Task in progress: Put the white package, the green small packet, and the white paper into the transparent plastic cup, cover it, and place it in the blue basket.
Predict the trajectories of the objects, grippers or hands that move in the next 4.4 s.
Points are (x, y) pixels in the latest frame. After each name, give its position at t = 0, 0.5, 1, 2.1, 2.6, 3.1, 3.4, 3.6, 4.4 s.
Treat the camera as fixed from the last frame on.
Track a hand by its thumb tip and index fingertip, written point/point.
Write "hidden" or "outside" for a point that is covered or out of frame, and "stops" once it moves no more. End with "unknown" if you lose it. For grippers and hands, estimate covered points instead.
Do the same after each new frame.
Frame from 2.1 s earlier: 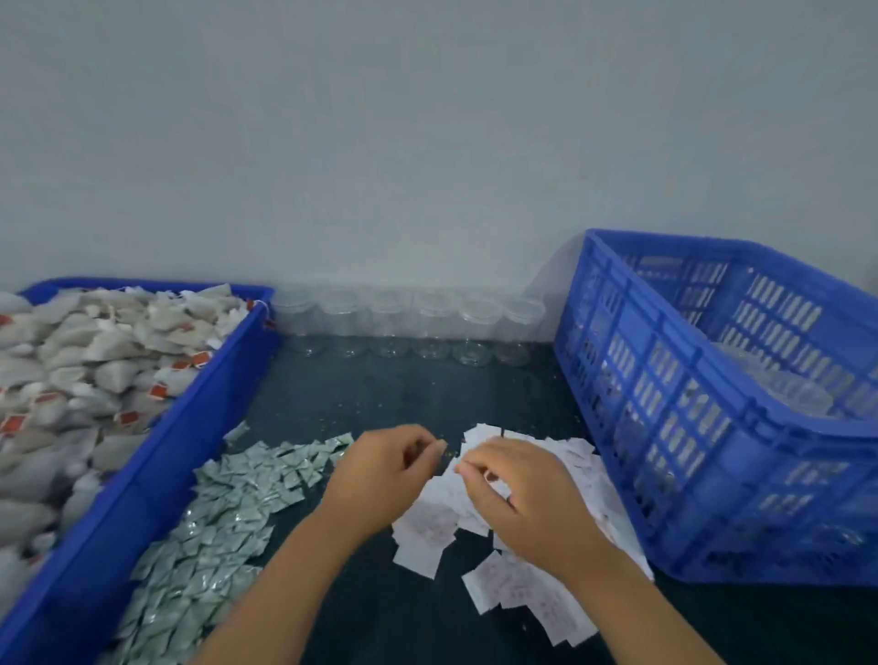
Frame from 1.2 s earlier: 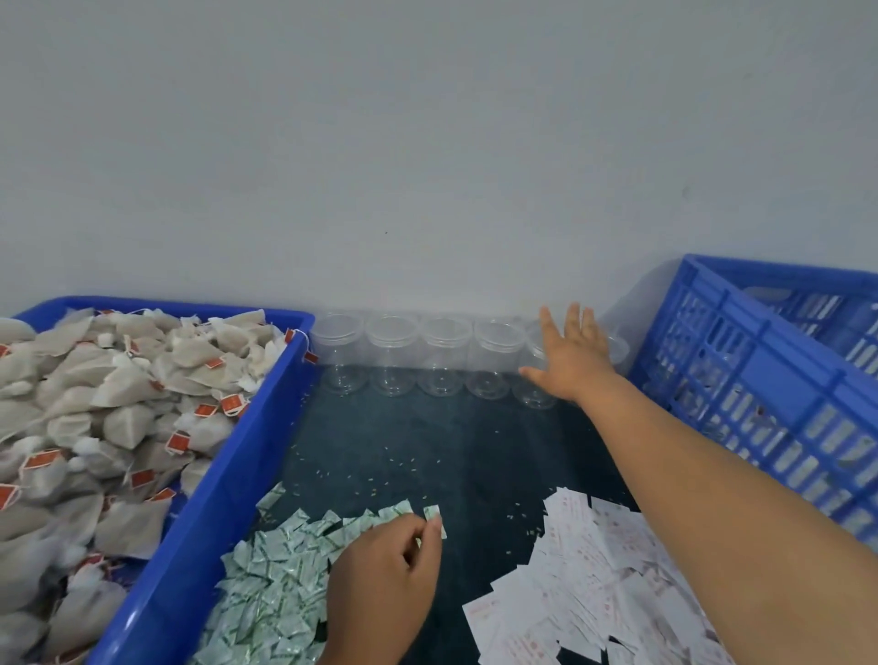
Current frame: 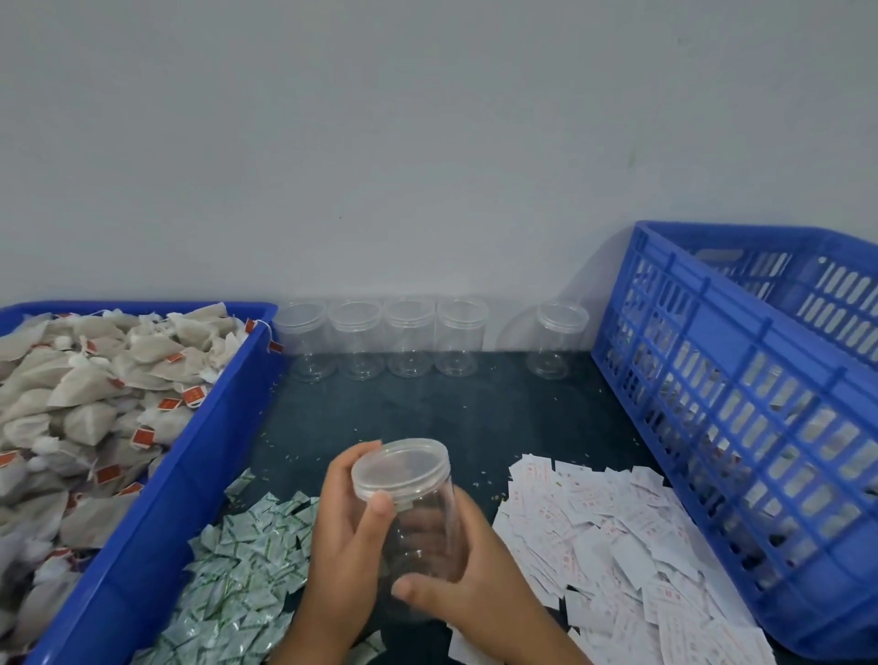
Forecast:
clear plastic jar: (416, 535) (406, 589) (413, 507) (486, 467) (428, 522) (431, 522) (423, 520) (420, 520) (424, 513)
clear round jar lid: (401, 468) (379, 497) (361, 483) (419, 549) hidden hidden hidden hidden (397, 565)
bunch of white tea bags: hidden hidden hidden hidden hidden hidden hidden (102, 472) (123, 439)
left hand: (393, 488)/(389, 450) (396, 525)/(394, 449) (384, 484)/(370, 430) (401, 512)/(390, 481) (343, 435)/(347, 434) (161, 384)/(178, 367) (148, 467)/(118, 432) (102, 462)/(99, 451) (112, 366)/(106, 364)
right hand: (376, 586)/(405, 482) (391, 630)/(384, 539) (401, 540)/(439, 457) (442, 512)/(494, 441) (400, 597)/(444, 480) (398, 612)/(435, 489) (399, 620)/(431, 481) (397, 615)/(428, 483) (396, 598)/(421, 497)

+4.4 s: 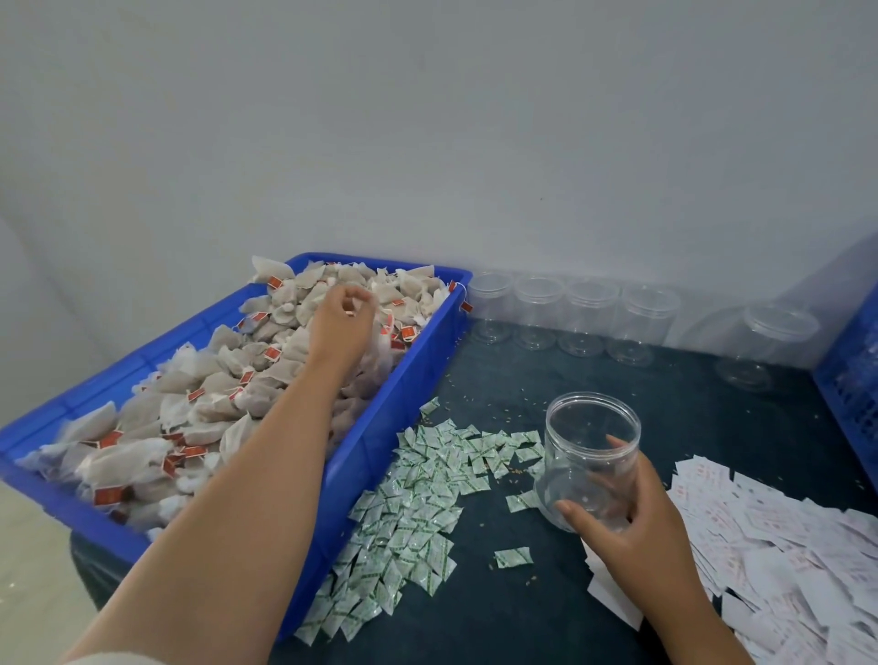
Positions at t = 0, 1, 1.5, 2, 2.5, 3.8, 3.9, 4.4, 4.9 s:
clear plastic jar: (589, 463) (581, 465) (574, 465) (574, 465) (568, 468) (567, 472) (568, 475) (566, 468) (569, 464)
bunch of white tea bags: (370, 350) (565, 420) (578, 433) (576, 486) (567, 489) (568, 497) (568, 500) (567, 500) (574, 501)
bunch of white tea bags: hidden hidden hidden hidden hidden (547, 401) (546, 420) (545, 435) (569, 458)
left hand: (371, 298)/(369, 296) (582, 369)/(593, 355) (586, 399)/(585, 382) (581, 444)/(582, 422) (378, 376)/(379, 350) (543, 371)/(542, 387) (534, 386)/(536, 408) (536, 395)/(543, 407) (583, 412)/(577, 433)
right hand: (557, 517)/(589, 448) (545, 518)/(586, 441) (544, 512)/(580, 447) (543, 516)/(582, 446) (537, 523)/(572, 444) (538, 523)/(570, 446) (536, 524)/(571, 445) (538, 523)/(572, 443) (539, 517)/(576, 443)

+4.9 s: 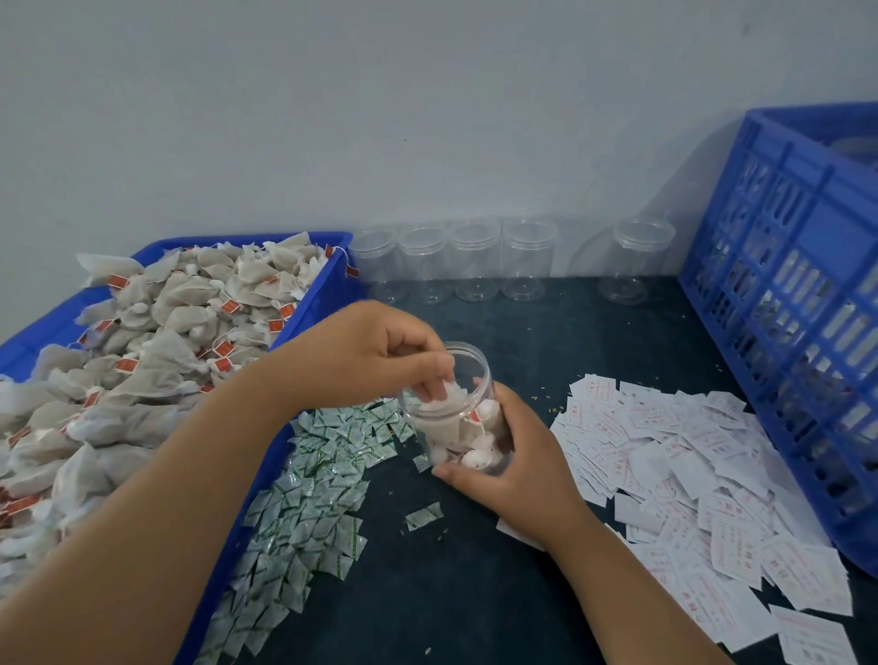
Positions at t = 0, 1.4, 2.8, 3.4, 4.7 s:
clear plastic jar: (457, 413) (471, 403) (553, 362) (532, 368) (527, 370)
clear round jar lid: hidden (475, 445) (475, 445) (475, 445) (471, 472)
bunch of white tea bags: (466, 447) (482, 429) (550, 395) (533, 400) (530, 401)
bunch of white tea bags: (444, 409) (466, 394) (547, 356) (526, 362) (524, 369)
small green packet: (424, 516) (401, 355) hidden hidden hidden
white paper slip: hidden hidden (506, 481) (495, 507) (528, 354)
left hand: (452, 358)/(449, 380) (404, 365)/(391, 362) (481, 472)/(489, 470) (479, 507)/(486, 477) (470, 457)/(446, 446)
right hand: (433, 473)/(463, 389) (451, 447)/(494, 371) (516, 388)/(570, 347) (500, 399)/(553, 354) (498, 407)/(554, 354)

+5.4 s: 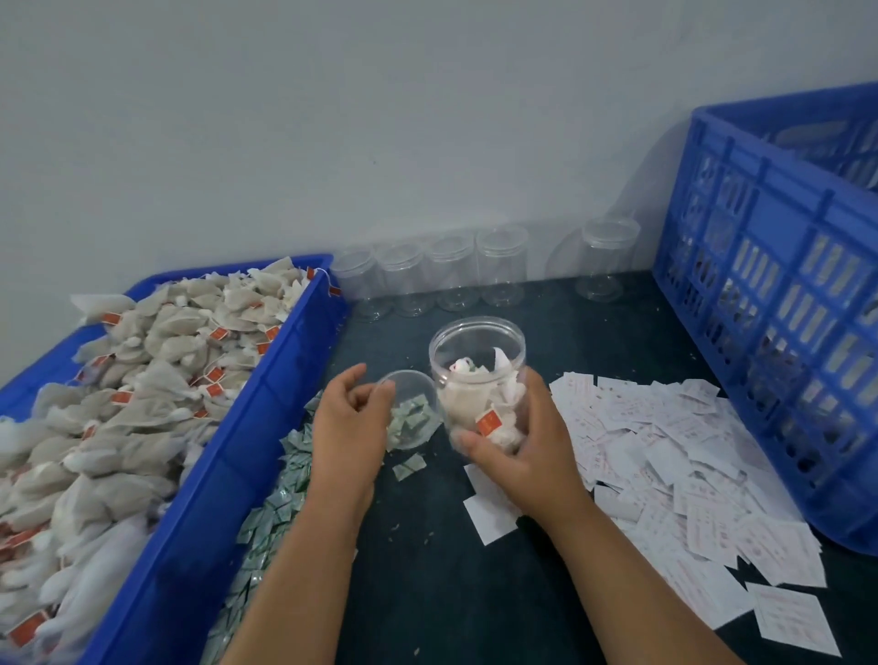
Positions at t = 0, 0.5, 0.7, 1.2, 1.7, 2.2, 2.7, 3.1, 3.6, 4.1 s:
clear plastic jar: (481, 387) (459, 422) (459, 426) (458, 435) (434, 428) (428, 441) (428, 457) (428, 473) (424, 471) (430, 452)
clear round jar lid: (405, 409) (427, 385) (428, 382) (422, 396) (403, 387) (400, 388) (399, 405) (402, 414) (397, 409) (403, 393)
bunch of white tea bags: (488, 421) (464, 445) (464, 448) (463, 456) (452, 453) (449, 457) (445, 472) (439, 485) (438, 484) (441, 470)
bunch of white tea bags: (476, 389) (457, 417) (460, 419) (464, 427) (431, 426) (427, 434) (430, 445) (428, 457) (427, 455) (428, 441)
left hand: (386, 377)/(368, 361) (470, 397)/(456, 340) (478, 395)/(455, 344) (467, 394)/(455, 374) (436, 397)/(426, 342) (442, 395)/(436, 351) (436, 411)/(445, 373) (431, 407)/(438, 400) (450, 404)/(439, 380) (442, 402)/(424, 366)
right hand: (458, 430)/(492, 369) (427, 465)/(460, 375) (424, 468)/(455, 377) (426, 480)/(445, 401) (420, 475)/(439, 396) (423, 476)/(429, 406) (420, 493)/(428, 412) (420, 506)/(422, 423) (411, 502)/(419, 427) (414, 489)/(429, 402)

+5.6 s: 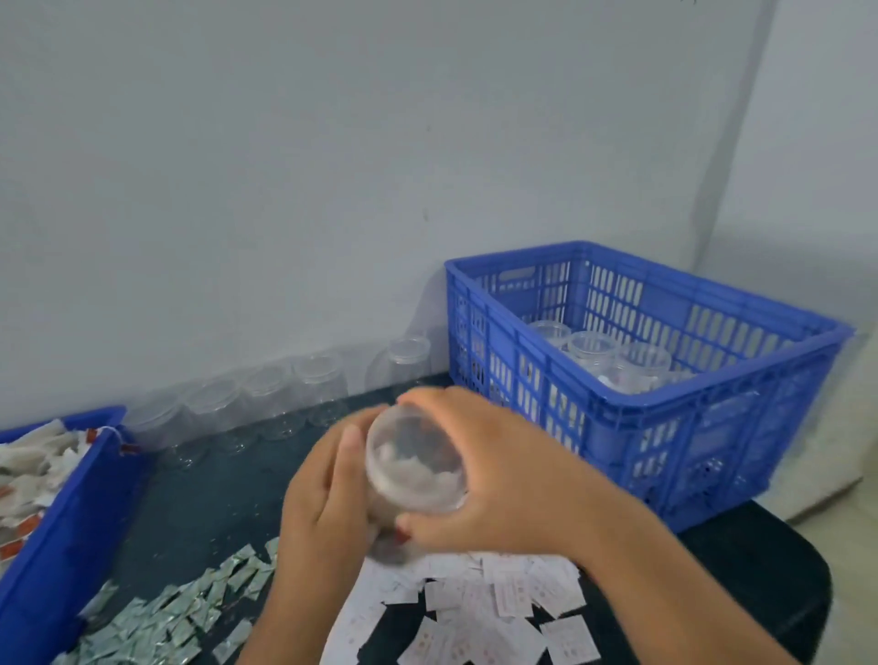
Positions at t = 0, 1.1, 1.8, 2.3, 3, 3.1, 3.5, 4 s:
clear plastic jar: (407, 487) (569, 306) (570, 326) hidden hidden hidden hidden hidden
clear round jar lid: (416, 457) (563, 292) (569, 315) hidden hidden hidden hidden hidden
clear plastic jar: (407, 370) (407, 370) (407, 370) (407, 370) (407, 370) (407, 370) (400, 380) (361, 472)
clear round jar lid: (407, 348) (407, 348) (407, 348) (407, 348) (407, 348) (407, 348) (396, 355) (369, 426)
left hand: (362, 418)/(391, 405) (597, 372)/(586, 399) (595, 374)/(585, 404) (494, 429)/(508, 426) (315, 559)/(289, 601) (315, 559)/(290, 604) (315, 561)/(290, 601) (301, 543)/(290, 586)
right hand: (397, 532)/(388, 407) (570, 314)/(583, 293) (518, 284)/(551, 290) (486, 429)/(484, 427) (384, 402)/(410, 357) (391, 392)/(413, 346) (377, 376)/(397, 351) (356, 443)/(360, 439)

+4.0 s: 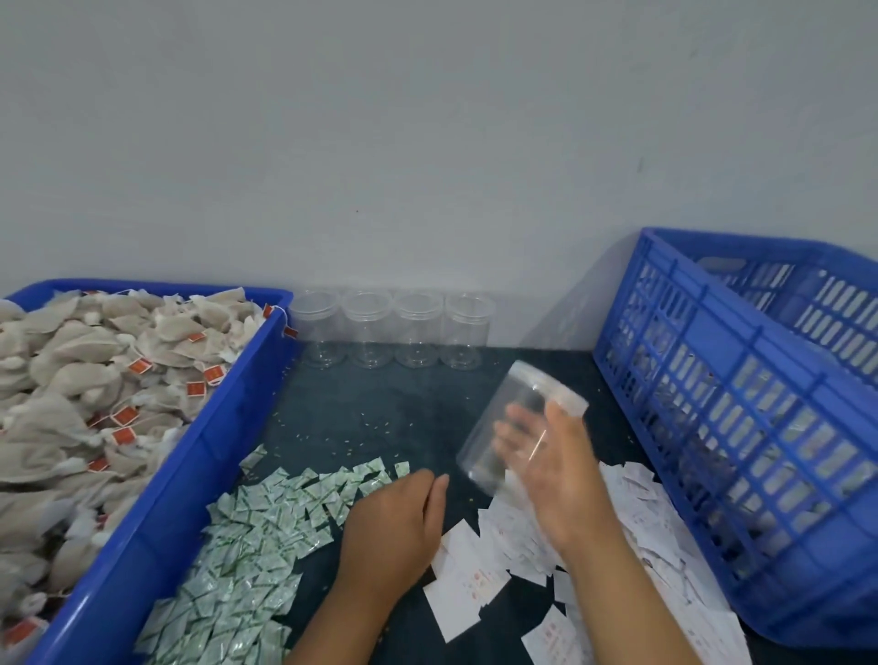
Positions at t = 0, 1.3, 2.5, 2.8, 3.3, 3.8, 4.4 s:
clear plastic jar: (519, 432) (451, 524) (482, 507) (485, 503) (480, 503) (474, 500) (435, 526)
clear round jar lid: (547, 388) (424, 501) (415, 514) stops
bunch of white tea bags: hidden hidden hidden hidden (145, 448) (124, 402) (349, 403)
left hand: (441, 480)/(424, 517) (462, 534)/(445, 444) (403, 440)/(395, 456) (208, 376)/(222, 391) (131, 475)/(145, 461) (122, 369)/(88, 397) (349, 381)/(360, 392)
right hand: (543, 404)/(521, 397) (414, 557)/(439, 470) (437, 526)/(489, 451) (448, 534)/(489, 454) (440, 535)/(477, 460) (435, 530)/(473, 459) (405, 591)/(435, 481)

